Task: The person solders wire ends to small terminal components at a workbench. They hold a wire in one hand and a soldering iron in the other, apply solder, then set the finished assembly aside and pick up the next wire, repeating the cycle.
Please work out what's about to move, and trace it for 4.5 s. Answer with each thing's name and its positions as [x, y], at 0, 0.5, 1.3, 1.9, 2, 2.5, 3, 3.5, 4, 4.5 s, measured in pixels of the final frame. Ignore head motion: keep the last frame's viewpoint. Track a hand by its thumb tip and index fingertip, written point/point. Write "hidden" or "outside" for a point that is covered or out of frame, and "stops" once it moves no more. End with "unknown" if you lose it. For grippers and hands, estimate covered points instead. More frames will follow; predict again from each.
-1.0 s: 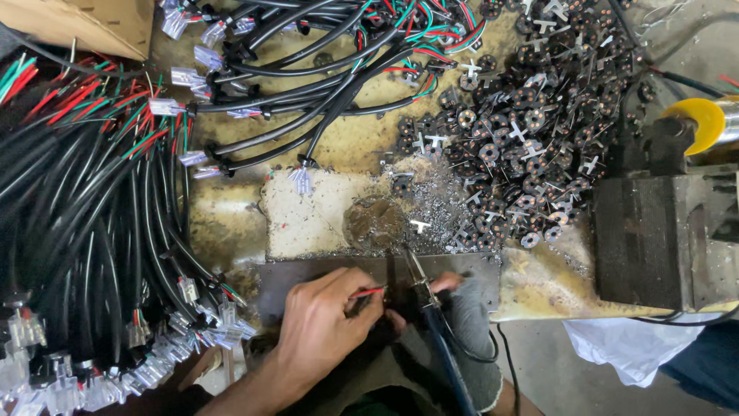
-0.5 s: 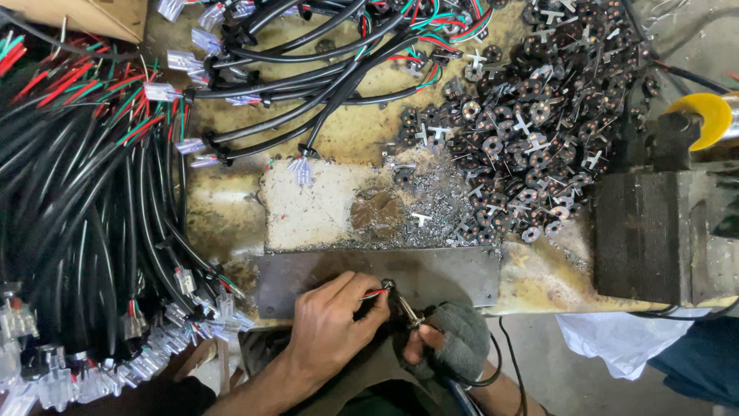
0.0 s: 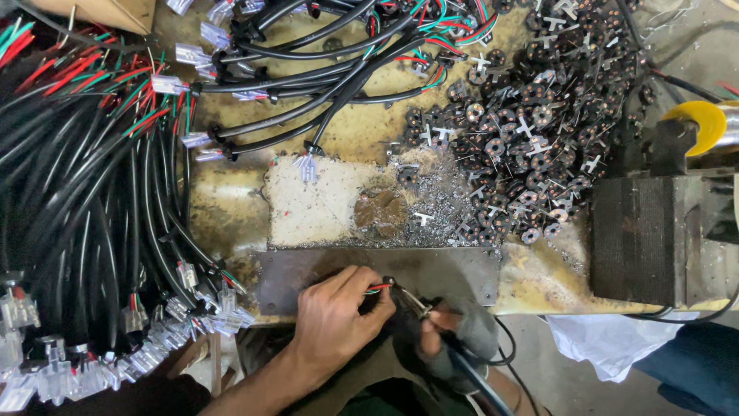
soldering iron with blue handle: [442, 332] [449, 331] [433, 334] [428, 324] [427, 327] [415, 327] [433, 292] [444, 287] stops
black cable with red and green wire ends: [375, 289] [375, 288] [377, 287] [380, 287] [380, 287] [379, 288] [375, 289] [383, 281] [386, 283] [370, 261]
left hand: [386, 293]/[374, 287] [388, 292]/[373, 288] [390, 290]/[375, 288] [392, 292]/[375, 289] [391, 292]/[376, 287] [392, 293]/[375, 289] [384, 302]/[374, 286] [378, 289]/[374, 277] [384, 290]/[379, 282] [361, 248]/[352, 255]
right hand: [424, 325]/[435, 317] [435, 325]/[442, 318] [428, 321]/[431, 318] [418, 330]/[425, 315] [413, 333]/[421, 317] [415, 338]/[406, 320] [394, 289]/[428, 279] [401, 285]/[438, 273] stops

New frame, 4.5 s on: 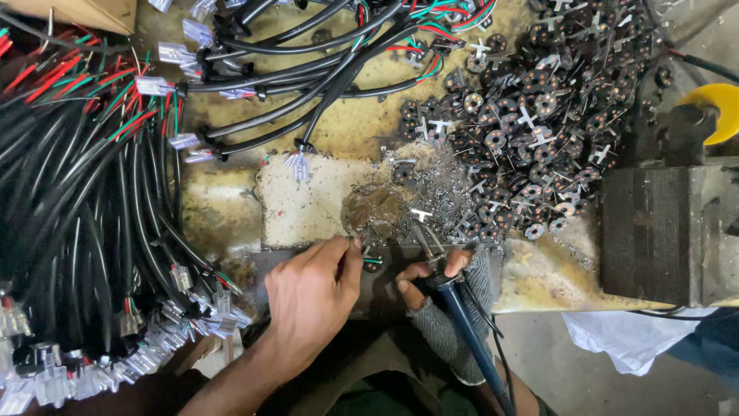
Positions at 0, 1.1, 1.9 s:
soldering iron with blue handle: [446, 287] [419, 297] [421, 299]
black cable with red and green wire ends: [366, 260] [351, 307] [358, 285]
left hand: [356, 246]/[348, 253] [375, 307]/[372, 305] [362, 289]/[362, 276]
right hand: [402, 286]/[443, 268] [405, 292]/[411, 282] [374, 299]/[411, 282]

